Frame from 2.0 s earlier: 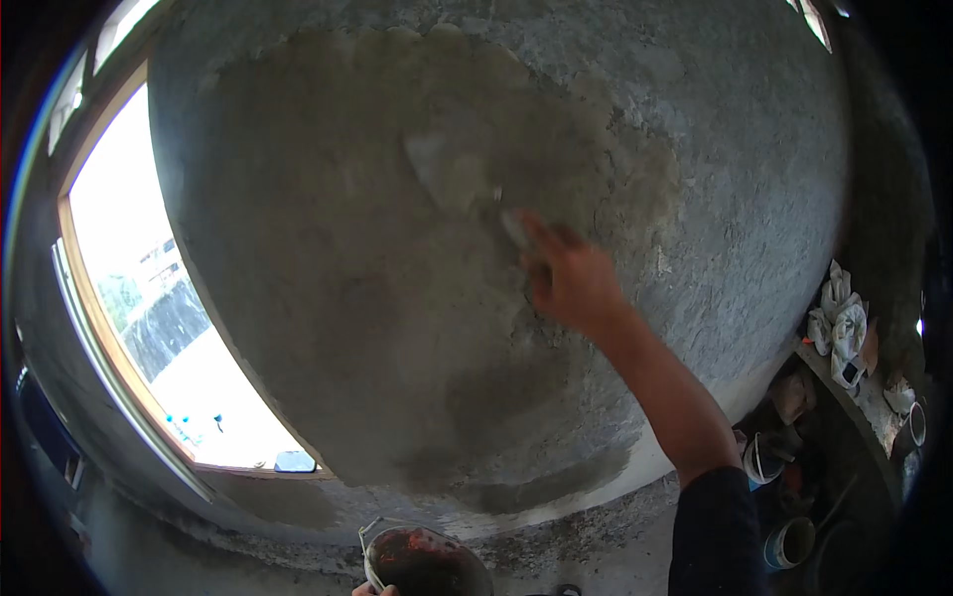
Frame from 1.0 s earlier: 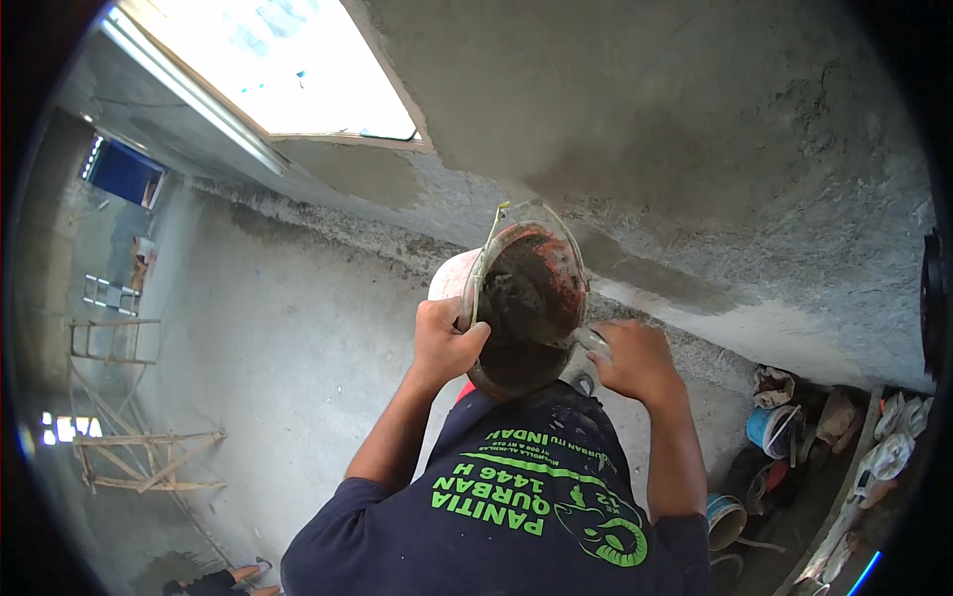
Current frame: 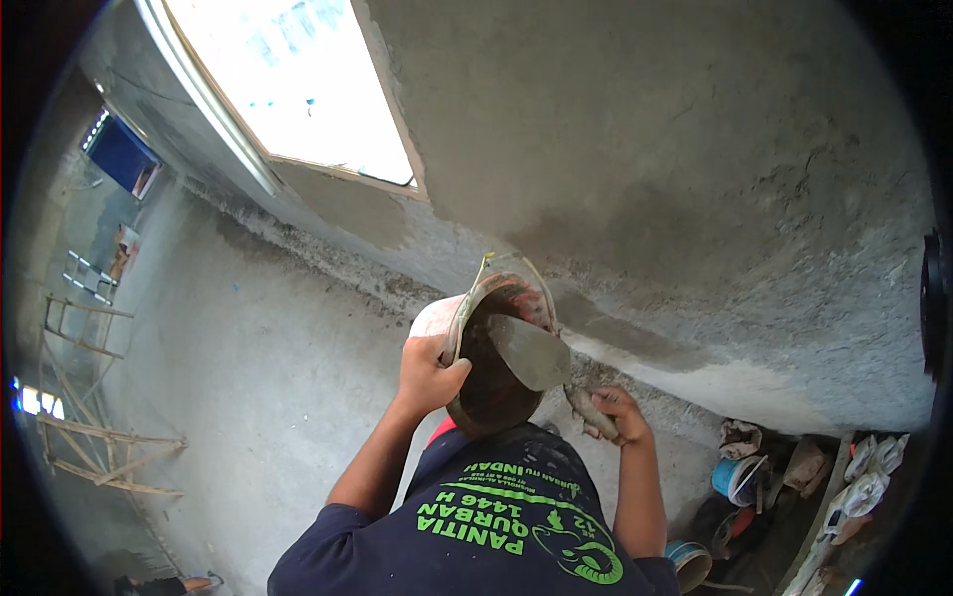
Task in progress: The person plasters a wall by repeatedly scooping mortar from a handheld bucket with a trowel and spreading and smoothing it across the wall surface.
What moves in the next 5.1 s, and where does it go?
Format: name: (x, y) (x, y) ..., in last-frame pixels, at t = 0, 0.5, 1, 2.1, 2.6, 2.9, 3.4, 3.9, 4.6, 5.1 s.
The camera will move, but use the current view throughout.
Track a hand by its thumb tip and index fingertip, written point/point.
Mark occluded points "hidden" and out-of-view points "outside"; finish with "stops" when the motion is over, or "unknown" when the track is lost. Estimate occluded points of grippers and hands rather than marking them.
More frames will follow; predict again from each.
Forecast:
pointed steel trowel: (545, 367) (791, 278) hidden hidden hidden (795, 122) (866, 284) (778, 355) (664, 414) (684, 426)
pink mortar bucket: (488, 352) (488, 353) (486, 349) (487, 352) (488, 357) (496, 357) (522, 368) (571, 386) (572, 407) (456, 400)
left hand: (460, 361)/(448, 360) (446, 352)/(445, 344) (437, 353)/(445, 349) (435, 357)/(439, 357) (436, 361)/(443, 359) (441, 358)/(444, 357) (471, 368)/(471, 369) (526, 388)/(517, 388) (523, 405)/(515, 403) (404, 402)/(406, 402)
right hand: (595, 399)/(578, 401) (781, 383)/(755, 322) unknown

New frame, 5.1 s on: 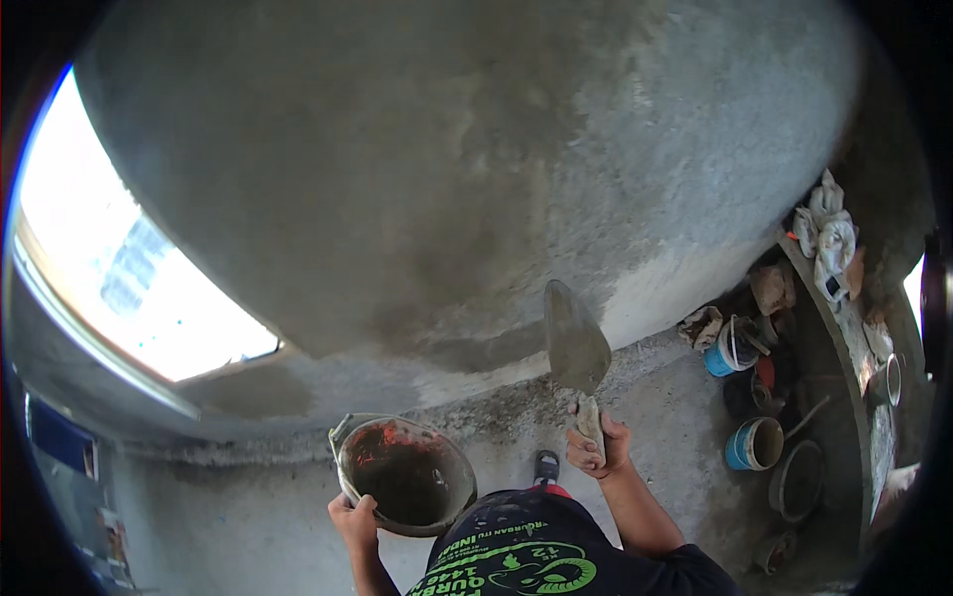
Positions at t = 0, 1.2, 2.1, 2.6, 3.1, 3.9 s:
pointed steel trowel: (578, 361) (428, 492) (531, 390) (560, 270) (622, 104) (564, 43)
pink mortar bucket: (405, 475) (383, 495) (462, 419) (428, 411) (396, 431) (399, 439)
left hand: (368, 501)/(370, 500) (373, 514)/(368, 515) (430, 437)/(425, 435) (392, 436)/(395, 433) (357, 449)/(359, 456) (361, 462)/(363, 461)
right hand: (610, 410)/(570, 408) (464, 480)/(468, 467) (583, 398)/(575, 408) (596, 324)/(564, 317) (638, 182)/(634, 158) (586, 133)/(599, 95)

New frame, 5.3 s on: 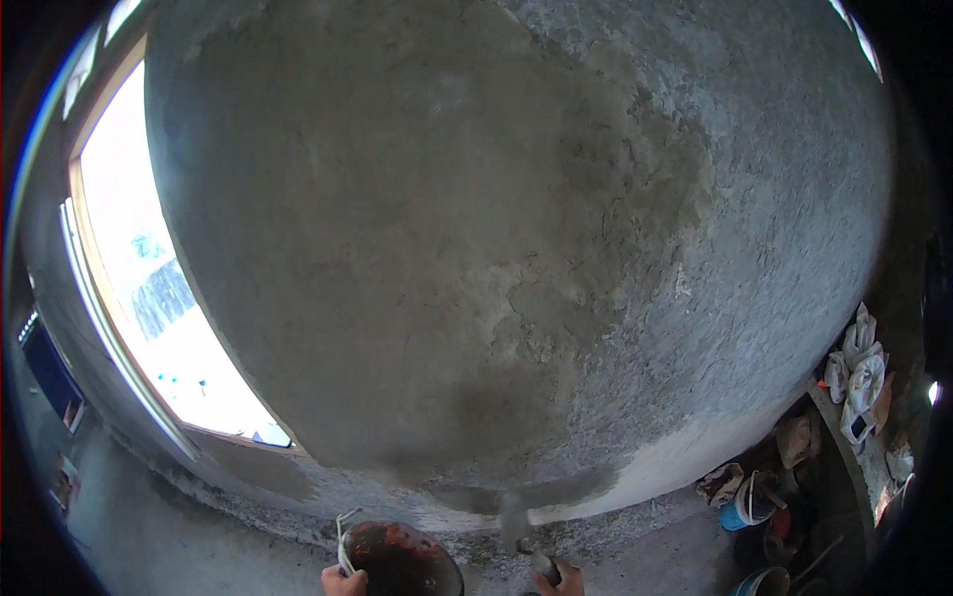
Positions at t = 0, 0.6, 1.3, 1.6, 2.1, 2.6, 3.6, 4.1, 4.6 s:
pointed steel trowel: (517, 532) (524, 551) (502, 586) outside outside outside outside outside outside
pink mortar bucket: (402, 560) (457, 565) (465, 578) (410, 583) outside outside outside outside outside
left hand: (359, 573)/(360, 574) (431, 574)/(424, 577) (433, 582)/(426, 579) (375, 591)/(377, 584) outside/(298, 588) outside outside outside outside/(305, 595)
right hand: (539, 573)/(549, 555) (562, 585)/(569, 567) outside/(574, 576) outside outside outside outside outside outside

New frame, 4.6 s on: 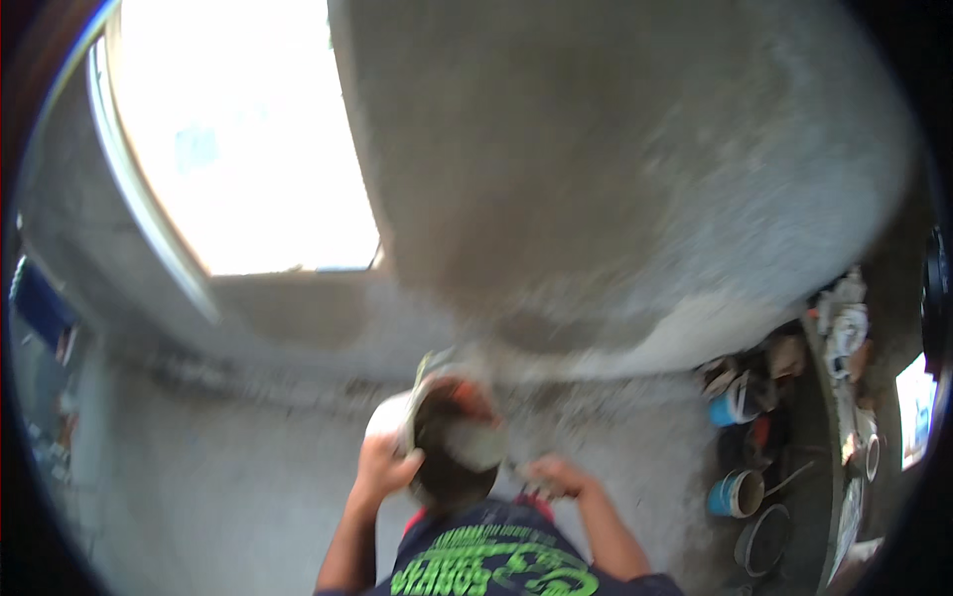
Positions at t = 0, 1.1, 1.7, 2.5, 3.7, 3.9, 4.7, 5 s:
pointed steel trowel: (488, 451) (581, 314) (672, 81) (617, 87) (643, 82) (618, 50) (611, 46) (572, 91)
pink mortar bucket: (442, 438) (494, 399) (475, 382) (443, 369) (446, 376) stops
left hand: (416, 457)/(418, 432) (465, 420)/(460, 406) (443, 397)/(444, 395) (409, 389)/(411, 389) (411, 397)/(413, 398) stops
right hand: (529, 468)/(524, 475) (631, 345)/(608, 354) (705, 144)/(674, 127) (647, 156)/(660, 120) (663, 157)/(676, 122) (657, 136)/(663, 99) (651, 130)/(655, 90) (638, 154)/(635, 114)

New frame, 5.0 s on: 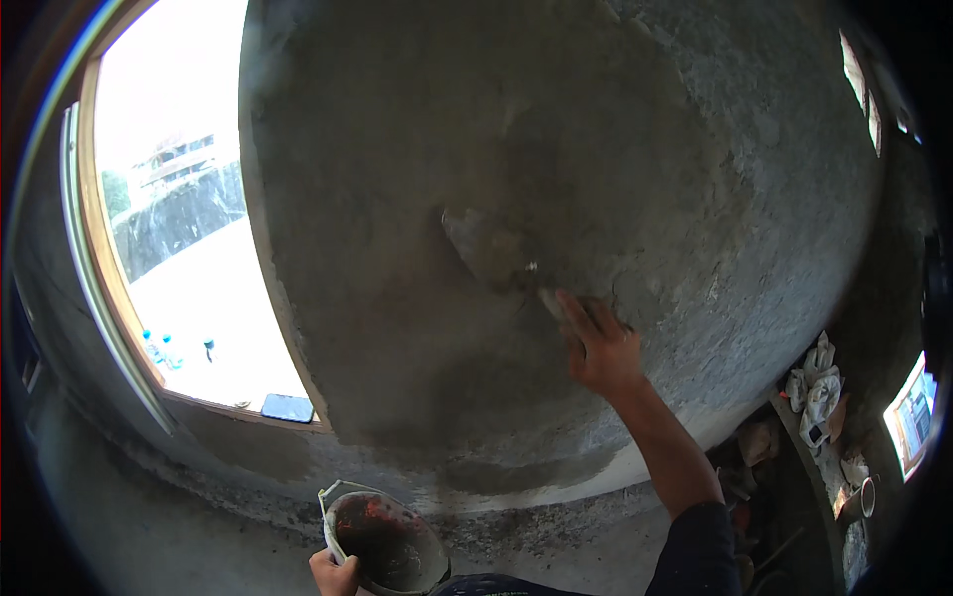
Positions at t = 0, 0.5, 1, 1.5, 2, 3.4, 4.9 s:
pointed steel trowel: (503, 259) (484, 282) (516, 264) (467, 276) (490, 509) (521, 533) (513, 542)
pink mortar bucket: (386, 544) (385, 542) (382, 544) (381, 549) (395, 545) (513, 539) (518, 539)
left hand: (351, 561)/(353, 561) (350, 560)/(351, 559) (348, 561)/(348, 562) (346, 565)/(347, 566) (364, 559)/(364, 560) (491, 566)/(481, 572) (492, 568)/(486, 569)
right hand: (577, 325)/(574, 284) (559, 335)/(548, 298) (561, 336)/(557, 300) (525, 352)/(517, 315) (520, 540)/(527, 525) (565, 535)/(563, 535) (539, 548)/(532, 557)

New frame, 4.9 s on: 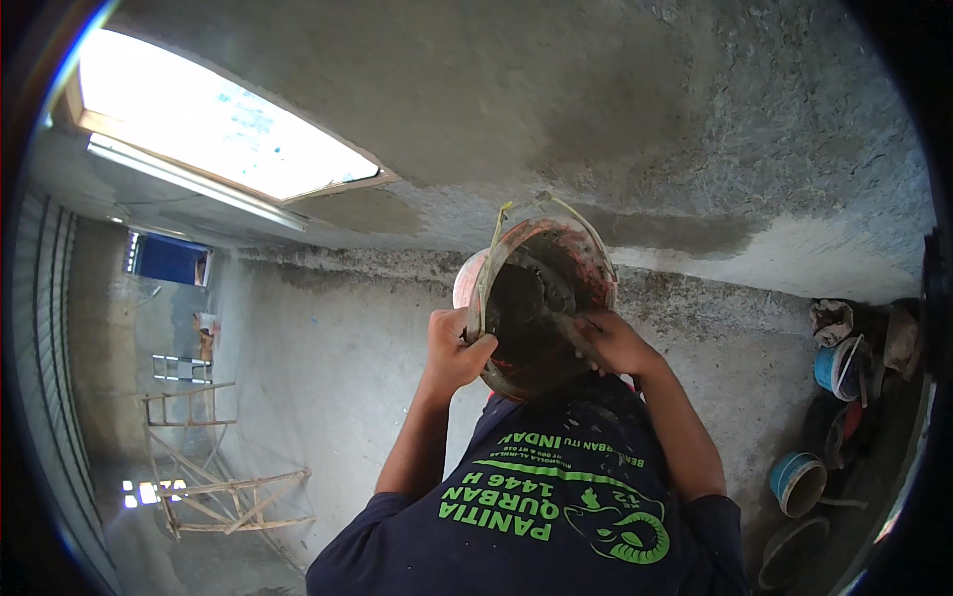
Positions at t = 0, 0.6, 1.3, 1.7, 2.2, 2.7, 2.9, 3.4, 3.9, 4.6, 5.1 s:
pointed steel trowel: (554, 310) (568, 309) (539, 321) (482, 294) (433, 244) outside outside outside outside outside outside
pink mortar bucket: (535, 308) (516, 308) (478, 304) (424, 303) (394, 313) (419, 315) stops
left hand: (486, 338)/(480, 337) (475, 332)/(466, 333) (443, 320)/(443, 316) (397, 319)/(402, 307) (369, 332)/(373, 331) (388, 333)/(391, 333) stops
right hand: (580, 328)/(575, 337) (620, 332)/(611, 349) (584, 335)/(585, 351) (534, 309)/(532, 324) (481, 270)/(473, 291) (414, 50)/(430, 15) (429, 6)/outside (475, 18)/outside (463, 22)/outside outside outside

